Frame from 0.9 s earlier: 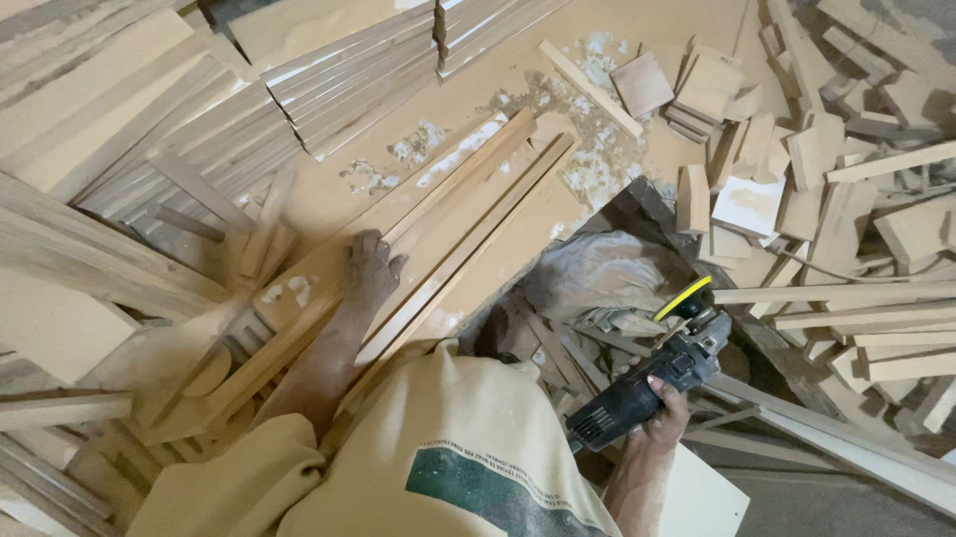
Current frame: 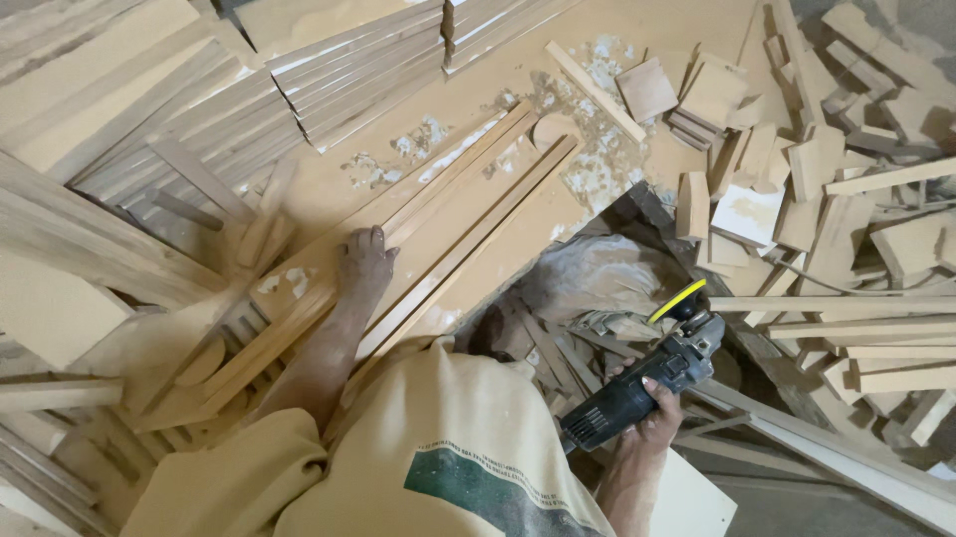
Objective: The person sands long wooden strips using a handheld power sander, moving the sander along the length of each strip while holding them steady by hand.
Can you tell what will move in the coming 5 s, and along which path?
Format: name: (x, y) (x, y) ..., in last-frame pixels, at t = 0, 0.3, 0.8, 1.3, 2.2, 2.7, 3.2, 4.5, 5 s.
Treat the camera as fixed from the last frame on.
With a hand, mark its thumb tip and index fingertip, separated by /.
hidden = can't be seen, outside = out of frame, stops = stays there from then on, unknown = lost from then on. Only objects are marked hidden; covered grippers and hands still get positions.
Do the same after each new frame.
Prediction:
black power sander with yellow disc: (644, 382) (646, 379) (644, 379) (643, 376) (641, 373) (645, 377) (644, 377) (645, 383) (640, 359)
long wooden strip: (417, 285) (417, 285) (411, 279) (393, 271) (378, 266) (378, 266) (378, 266) (378, 266) (378, 257)
long wooden strip: (424, 289) (424, 289) (424, 289) (424, 289) (419, 280) (394, 271) (386, 272) (386, 280) (384, 267)
long wooden strip: (433, 297) (433, 297) (433, 297) (433, 297) (433, 297) (433, 297) (433, 297) (396, 289) (392, 277)
left hand: (397, 249)/(376, 229) (401, 247)/(384, 232) (433, 272)/(419, 257) (421, 267)/(417, 263) (433, 278)/(426, 268) (422, 263)/(410, 251) (416, 260)/(400, 252) (410, 281)/(399, 266) (410, 286)/(384, 234)
right hand: (648, 381)/(646, 358) (647, 381)/(645, 358) (643, 382)/(647, 354) (648, 377)/(643, 354) (639, 378)/(645, 350) (645, 381)/(647, 351) (641, 383)/(645, 353) (640, 384)/(645, 356) (635, 368)/(632, 339)

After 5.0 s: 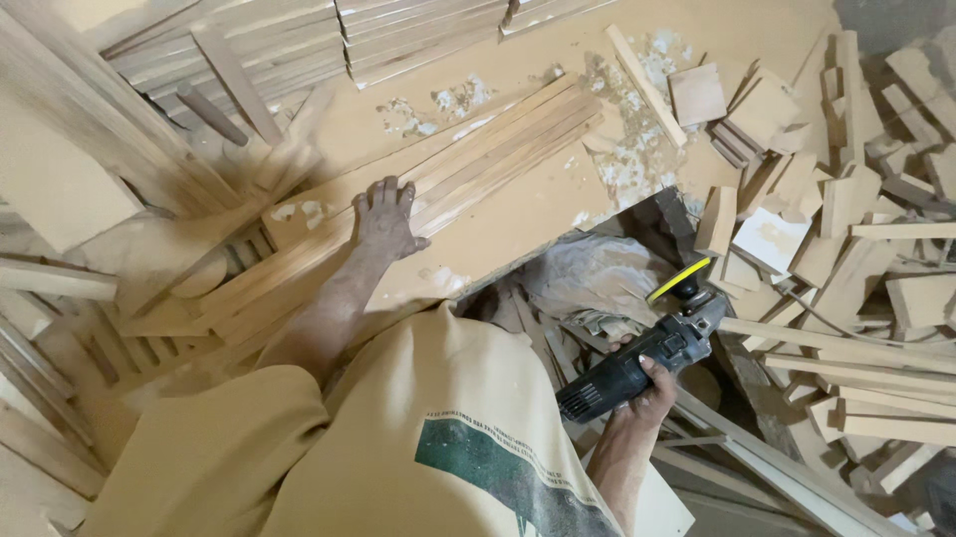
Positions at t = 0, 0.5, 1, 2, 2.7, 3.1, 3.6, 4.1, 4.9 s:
black power sander with yellow disc: (645, 355) (650, 331) (636, 316) (700, 281) (559, 185) (601, 157) (637, 137) (616, 160) (639, 161)
long wooden strip: (385, 183) (393, 201) (409, 190) (380, 218) (370, 228) stops
long wooden strip: (391, 195) (399, 213) (415, 202) (386, 229) (376, 240) stops
long wooden strip: (397, 207) (405, 224) (422, 214) (390, 240) (381, 253) stops
long wooden strip: (403, 218) (410, 235) (427, 227) (396, 251) (387, 265) stops
long wooden strip: (409, 228) (416, 246) (434, 239) (401, 263) (393, 277) stops
left hand: (425, 242)/(410, 184) (335, 234)/(299, 211) (197, 304)/(193, 292) (462, 250)/(439, 190) (416, 207)/(398, 192) stops
right hand: (639, 362)/(640, 334) (651, 342)/(642, 315) (638, 323)/(627, 298) (688, 277)/(685, 265) (554, 211)/(564, 186) (589, 181)/(599, 164) (625, 159)/(637, 150) (613, 184)/(621, 170) (582, 231)/(588, 198)

